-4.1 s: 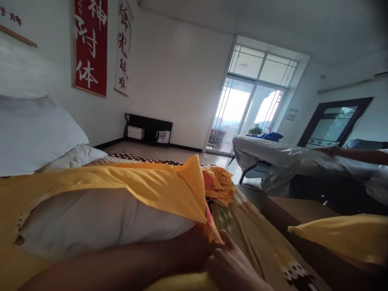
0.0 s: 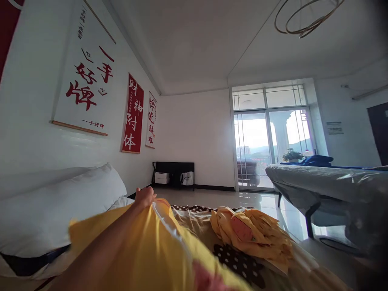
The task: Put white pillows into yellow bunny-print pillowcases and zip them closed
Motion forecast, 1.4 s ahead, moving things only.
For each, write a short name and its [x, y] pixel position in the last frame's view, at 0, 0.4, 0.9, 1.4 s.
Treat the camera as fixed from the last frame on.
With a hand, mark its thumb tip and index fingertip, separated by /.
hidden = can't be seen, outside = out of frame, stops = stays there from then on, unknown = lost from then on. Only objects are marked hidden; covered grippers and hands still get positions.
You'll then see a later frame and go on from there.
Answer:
white pillow in yellow bunny-print pillowcase: [149, 251] [139, 255] [126, 262] [160, 284]

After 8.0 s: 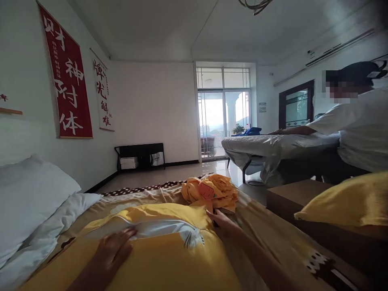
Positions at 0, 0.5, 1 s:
white pillow in yellow bunny-print pillowcase: [149, 251] [132, 251] [133, 256]
left hand: [131, 247]/[138, 235] [110, 258]/[111, 275] [124, 265]/[123, 283]
right hand: [204, 211]/[207, 211] [191, 196]/[190, 198] [179, 245]/[179, 239]

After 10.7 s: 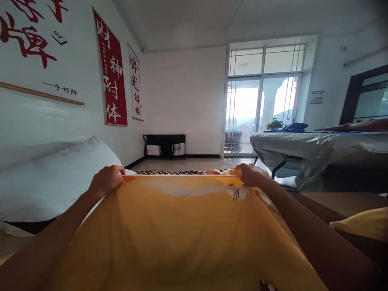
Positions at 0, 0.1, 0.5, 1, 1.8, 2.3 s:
white pillow in yellow bunny-print pillowcase: [182, 234] [179, 234] [188, 239] [189, 245] [187, 247] [181, 240]
left hand: [119, 179]/[123, 178] [121, 182]/[125, 181] [137, 201]/[145, 191] [142, 210]/[150, 203] [178, 210]/[181, 210] [178, 201]/[183, 204]

